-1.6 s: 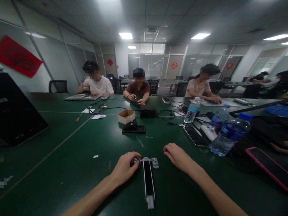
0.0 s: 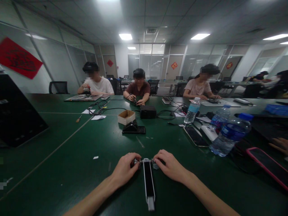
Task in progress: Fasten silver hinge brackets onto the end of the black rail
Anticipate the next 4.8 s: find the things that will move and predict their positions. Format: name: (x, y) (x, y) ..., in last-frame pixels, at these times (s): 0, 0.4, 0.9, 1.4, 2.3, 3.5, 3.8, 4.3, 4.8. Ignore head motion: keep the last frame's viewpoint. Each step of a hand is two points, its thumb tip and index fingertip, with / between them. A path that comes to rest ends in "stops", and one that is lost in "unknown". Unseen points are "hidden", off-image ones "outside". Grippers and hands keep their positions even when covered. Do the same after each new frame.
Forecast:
left hand: (138, 162)/(142, 160) (138, 162)/(142, 161) (138, 162)/(142, 161) (137, 163)/(142, 161) (146, 166)/(149, 165) (138, 164)/(139, 163) (139, 164)/(139, 162) (139, 164)/(139, 163) (139, 162)/(139, 164)
right hand: (156, 159)/(153, 162) (156, 159)/(154, 162) (157, 160)/(154, 162) (166, 158)/(162, 154) (148, 163)/(145, 166) (156, 163)/(155, 162) stops

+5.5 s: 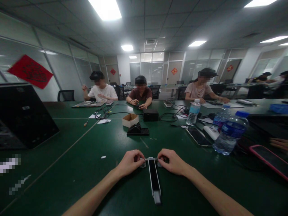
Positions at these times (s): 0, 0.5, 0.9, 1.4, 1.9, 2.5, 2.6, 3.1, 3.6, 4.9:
black rail with silver edges: (154, 177) (154, 177) (154, 177) (154, 177) (154, 177) (154, 177) (154, 177) (165, 157) (177, 134) (175, 134)
silver hinge bracket: (143, 164) (143, 163) (143, 163) (143, 163) (144, 163) (142, 164) (142, 164) (151, 151) (169, 130) (167, 130)
silver hinge bracket: (160, 163) (159, 163) (159, 163) (160, 163) (160, 163) (160, 163) (160, 159) (161, 144) hidden hidden
left hand: (143, 160)/(144, 160) (142, 160)/(143, 160) (139, 159)/(143, 160) (140, 159)/(143, 160) (140, 159)/(143, 161) (139, 159)/(143, 160) (139, 159)/(143, 160) (138, 159)/(142, 160) (140, 161)/(144, 162) (140, 170)/(144, 171)
right hand: (159, 161)/(159, 161) (160, 161)/(159, 161) (160, 161)/(158, 160) (159, 160)/(158, 160) (159, 160)/(158, 161) (159, 157)/(158, 158) (154, 164)/(156, 166) (162, 155)/(163, 155) (174, 132)/(172, 127) (173, 133)/(168, 128)

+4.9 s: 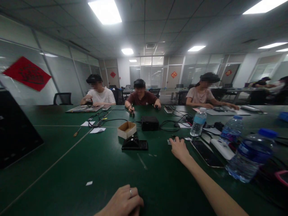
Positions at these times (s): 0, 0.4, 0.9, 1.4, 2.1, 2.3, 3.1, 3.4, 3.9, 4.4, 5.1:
right hand: (175, 147)/(170, 140) (175, 148)/(169, 140) (174, 147)/(170, 140) (174, 148)/(170, 139) (175, 146)/(170, 138) (173, 143)/(175, 136) (174, 142)/(181, 140) stops

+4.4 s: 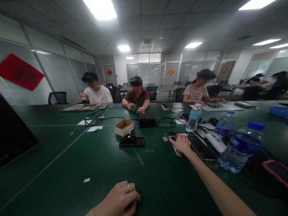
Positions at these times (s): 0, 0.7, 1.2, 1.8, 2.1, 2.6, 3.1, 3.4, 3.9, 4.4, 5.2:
left hand: (130, 201)/(139, 204) (130, 202)/(139, 204) (130, 201)/(139, 204) (131, 200)/(139, 204) (131, 200)/(139, 205) (134, 198)/(138, 202) (131, 199)/(139, 205) (132, 198)/(139, 204) (132, 200)/(138, 204) (132, 203)/(139, 205) (135, 198)/(141, 201)
right hand: (170, 138)/(177, 136) (170, 138)/(177, 137) (175, 137)/(177, 141) (180, 142)/(179, 142) (179, 141)/(179, 139) (178, 141)/(179, 140) (172, 141)/(176, 144) (171, 143)/(175, 142) (171, 144)/(175, 141) (172, 150)/(174, 143) (173, 147)/(174, 145)

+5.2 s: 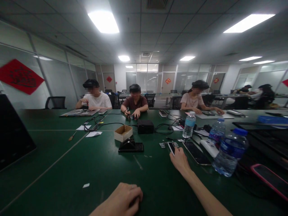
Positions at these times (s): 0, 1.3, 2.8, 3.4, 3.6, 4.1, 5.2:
black rail with silver edges: (174, 151) (176, 149) (175, 150) (175, 150) (174, 150) (144, 175) (141, 212)
left hand: (135, 202)/(141, 206) (134, 203)/(140, 206) (135, 202)/(140, 206) (134, 202)/(140, 206) (134, 203)/(140, 206) (129, 181)/(131, 171) (133, 189)/(144, 188)
right hand: (171, 152)/(172, 151) (180, 150)/(176, 154) (177, 155)/(173, 147) (177, 156)/(172, 148) (176, 156)/(172, 148) (147, 181)/(144, 174) (163, 155)/(164, 151)

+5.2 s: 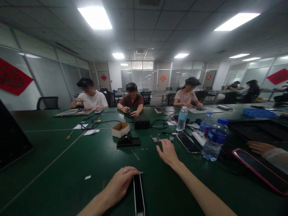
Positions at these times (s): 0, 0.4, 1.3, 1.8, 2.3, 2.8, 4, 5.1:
silver hinge bracket: (155, 140) (155, 140) (153, 139) (154, 144) (154, 151) (155, 163) stops
silver hinge bracket: (171, 139) (171, 139) (171, 139) (171, 139) (171, 139) (171, 139) (171, 139) (162, 160)
right hand: (158, 147)/(159, 143) (162, 137)/(167, 133) (151, 140)/(152, 134) (150, 140)/(150, 135) (152, 149)/(150, 145) (161, 143)/(163, 137) (156, 145)/(156, 138) (167, 158)/(160, 154)

